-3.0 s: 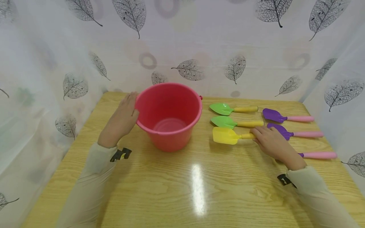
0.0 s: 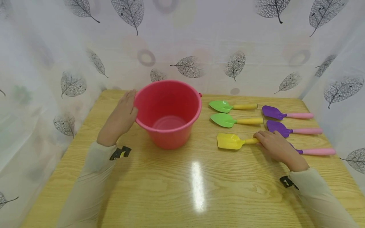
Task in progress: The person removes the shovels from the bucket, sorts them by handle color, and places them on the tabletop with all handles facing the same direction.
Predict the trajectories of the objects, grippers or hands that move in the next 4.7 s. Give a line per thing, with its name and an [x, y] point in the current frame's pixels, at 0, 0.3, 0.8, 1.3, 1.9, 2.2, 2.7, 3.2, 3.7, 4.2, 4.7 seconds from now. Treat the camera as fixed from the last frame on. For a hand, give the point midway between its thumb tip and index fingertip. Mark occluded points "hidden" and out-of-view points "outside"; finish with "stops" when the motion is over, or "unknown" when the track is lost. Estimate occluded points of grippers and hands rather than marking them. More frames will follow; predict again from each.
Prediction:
right hand: [256, 142] [256, 142] [256, 143] [256, 143] [256, 143] [255, 144] [255, 143] [255, 142] [254, 138] [253, 133] [249, 129]

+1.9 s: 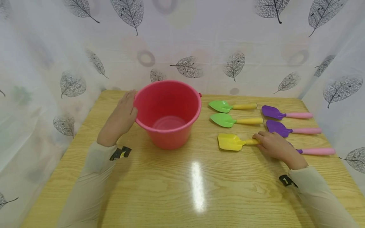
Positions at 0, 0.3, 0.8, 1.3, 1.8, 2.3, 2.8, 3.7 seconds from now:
right hand: [256, 143] [255, 143] [255, 142] [255, 142] [254, 138] [252, 133] [249, 129] [242, 117]

